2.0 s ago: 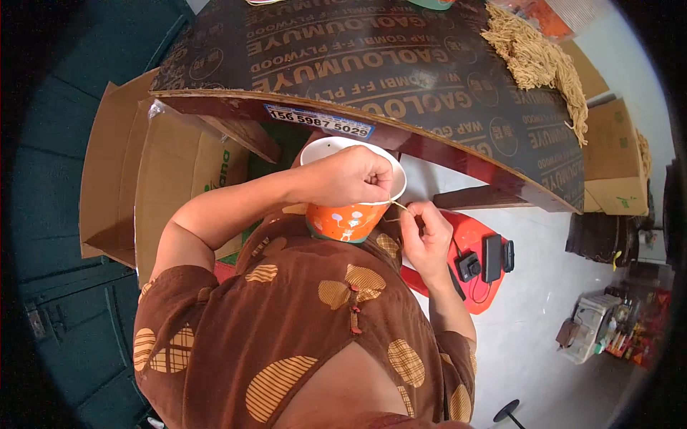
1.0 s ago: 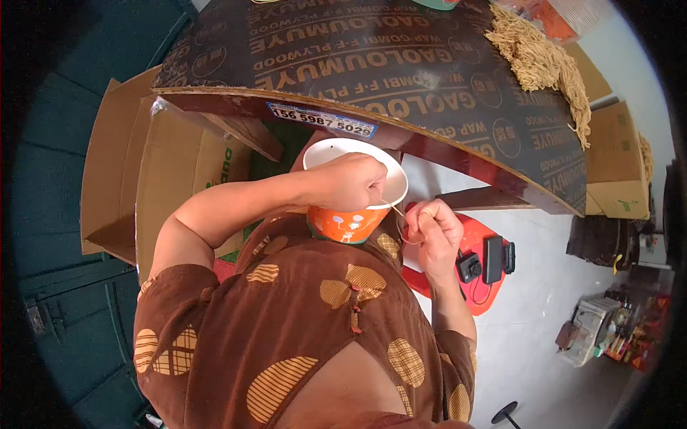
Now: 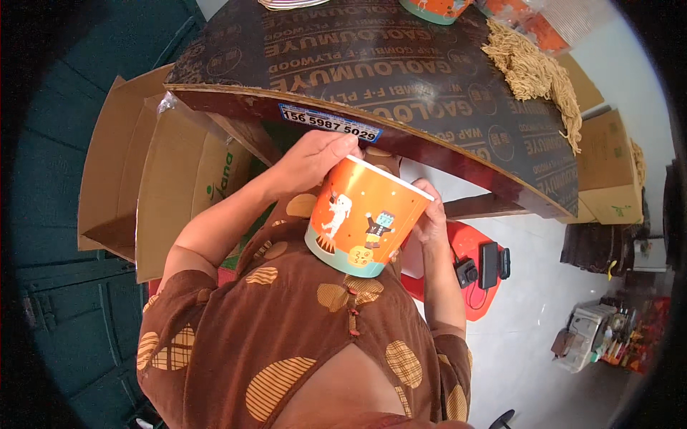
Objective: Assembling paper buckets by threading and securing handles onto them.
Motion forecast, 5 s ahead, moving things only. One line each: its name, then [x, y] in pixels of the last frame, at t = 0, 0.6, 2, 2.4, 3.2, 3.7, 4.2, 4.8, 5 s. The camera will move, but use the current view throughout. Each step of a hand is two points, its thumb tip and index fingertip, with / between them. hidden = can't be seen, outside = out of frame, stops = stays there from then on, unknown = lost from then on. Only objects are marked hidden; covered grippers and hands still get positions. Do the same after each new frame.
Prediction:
orange paper bucket: [365, 217] [349, 203] [350, 205] [350, 204] [349, 202] stops
tan twine string: hidden [402, 172] [427, 184] [417, 192] [372, 174] [375, 187] [376, 189] [376, 185] [379, 193]
left hand: [349, 141]/[356, 164] [389, 185]/[368, 183] [358, 195]/[355, 191] [364, 190]/[361, 192] [364, 179]/[379, 163] [359, 173]/[364, 163] [363, 179]/[374, 170] [364, 182]/[370, 176] [355, 177]/[362, 169]
right hand: [430, 199]/[411, 188] [439, 181]/[432, 166] [472, 184]/[464, 172] [436, 192]/[429, 170] [382, 214]/[375, 183] [376, 229]/[363, 212] [376, 228]/[366, 212] [383, 192]/[387, 188] [387, 205]/[392, 203]

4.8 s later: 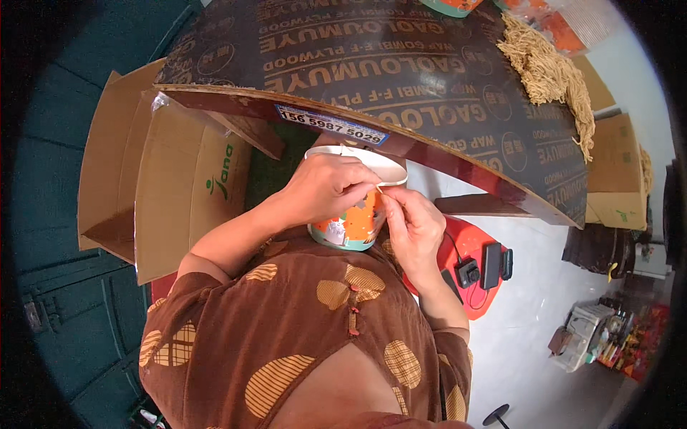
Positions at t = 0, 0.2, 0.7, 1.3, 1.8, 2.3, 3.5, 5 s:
tan twine string: [380, 191] [383, 199] [383, 200] [383, 200] [379, 201] [381, 203] [383, 221] [399, 209]
left hand: [367, 187]/[373, 181] [358, 181]/[365, 173] [361, 190]/[367, 175] [362, 191]/[368, 176] [362, 178]/[369, 169] [370, 201]/[364, 204] [374, 222]/[370, 224] [384, 211]/[380, 212]
right hand: [387, 199]/[391, 195] [390, 212]/[396, 210] [393, 214]/[399, 214] [389, 213]/[395, 213] [383, 209]/[390, 210] [384, 208]/[392, 210] [385, 225]/[393, 226] [420, 194]/[420, 192]

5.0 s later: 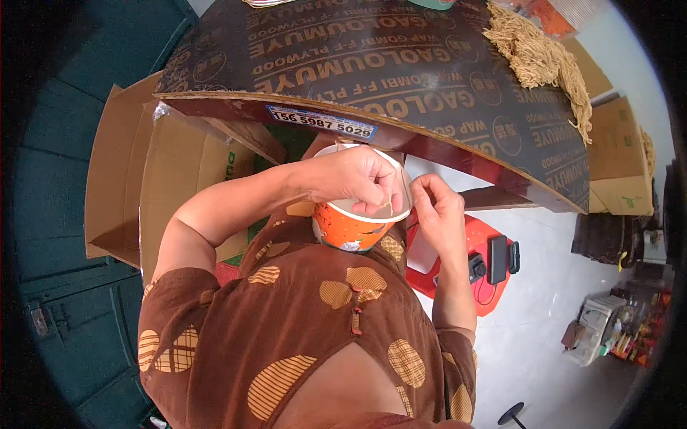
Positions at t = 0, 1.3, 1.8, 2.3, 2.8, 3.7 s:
tan twine string: [395, 202] [405, 203] [399, 191] [399, 182] [398, 190] [401, 188]
left hand: [379, 204]/[375, 205] [391, 198]/[393, 197] [393, 208]/[393, 206] [398, 203]/[395, 203] [396, 204]/[391, 202] [395, 203]/[387, 196]
right hand: [416, 187]/[416, 185] [413, 200]/[414, 192] [402, 185]/[401, 175] [420, 188]/[418, 174] [402, 203]/[410, 201] [406, 203]/[402, 196]

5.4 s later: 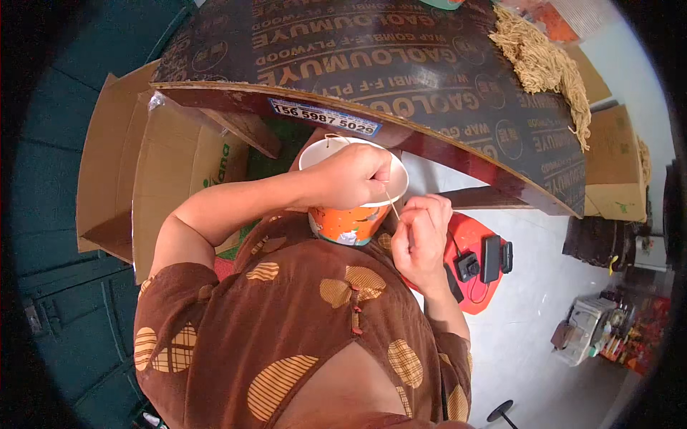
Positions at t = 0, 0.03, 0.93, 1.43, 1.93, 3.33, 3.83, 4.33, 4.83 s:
orange paper bucket: [350, 202] [350, 202] [350, 197] [353, 196] [353, 196] [352, 198] [352, 199] [352, 197] [254, 198]
left hand: [379, 188]/[377, 182] [378, 186]/[376, 180] [379, 191]/[375, 188] [374, 202]/[378, 195] [380, 198]/[380, 193] [377, 195]/[374, 193] [367, 191]/[363, 191] [355, 197]/[354, 195] [242, 178]/[239, 168]
right hand: [401, 223]/[405, 217] [400, 224]/[404, 218] [397, 201]/[399, 201] [397, 200]/[399, 202] [392, 201]/[395, 200] [408, 210]/[410, 207] [409, 224]/[412, 227] [416, 205]/[417, 203] [427, 185]/[424, 173]

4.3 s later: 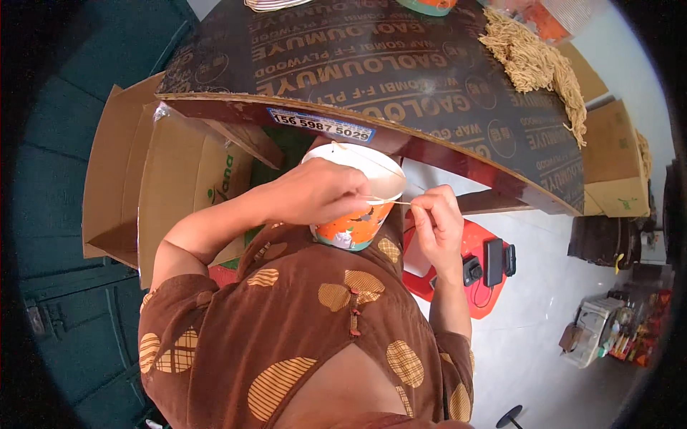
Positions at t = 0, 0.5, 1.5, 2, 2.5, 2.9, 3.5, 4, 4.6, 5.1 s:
orange paper bucket: [351, 204] [256, 204] hidden hidden hidden hidden hidden hidden hidden hidden
short stack of orange paper buckets: [426, 6] [426, 6] [426, 6] [426, 6] [426, 6] [426, 6] [426, 6] [426, 6] outside outside
left hand: [353, 202]/[352, 200] [243, 183]/[241, 175] unknown
right hand: [414, 208]/[415, 206] [424, 189]/[420, 176] [507, 143]/[499, 134] [493, 144]/[486, 136] [493, 148]/[487, 140] [491, 147]/[485, 138] [492, 139]/[485, 134] [489, 137]/[482, 132] [485, 141]/[481, 135] [483, 140]/[479, 134]

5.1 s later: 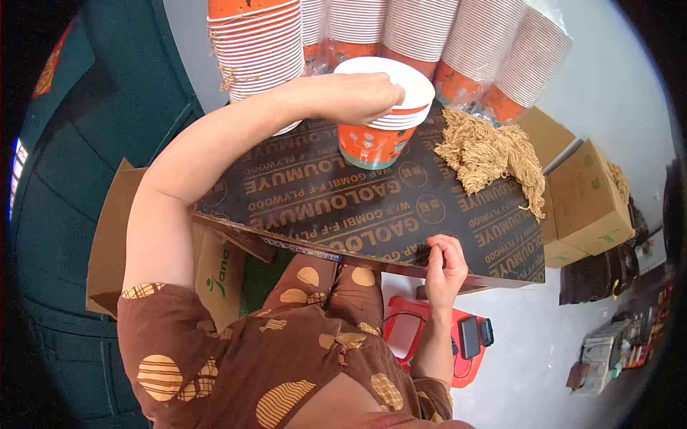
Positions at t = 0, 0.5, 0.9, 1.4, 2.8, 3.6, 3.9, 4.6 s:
orange paper bucket: [383, 93] [385, 53] [445, 74] [354, 165] stops
short stack of orange paper buckets: [377, 132] [374, 97] stops
tan twine string: hidden hidden hidden hidden [479, 192] [471, 202] [435, 223] [425, 226]
left hand: [383, 108]/[384, 102] [372, 50]/[378, 44] [414, 106]/[416, 95] [343, 213]/[351, 202] [274, 191]/[275, 187] [275, 191]/[276, 189] [275, 191]/[277, 189] [284, 202]/[292, 162]
right hand: [435, 247]/[431, 243] [436, 248]/[432, 243] [437, 248]/[432, 243] [461, 232]/[458, 228] [481, 193]/[484, 191] [465, 215]/[469, 216] [398, 265]/[403, 262] [385, 265]/[380, 254]

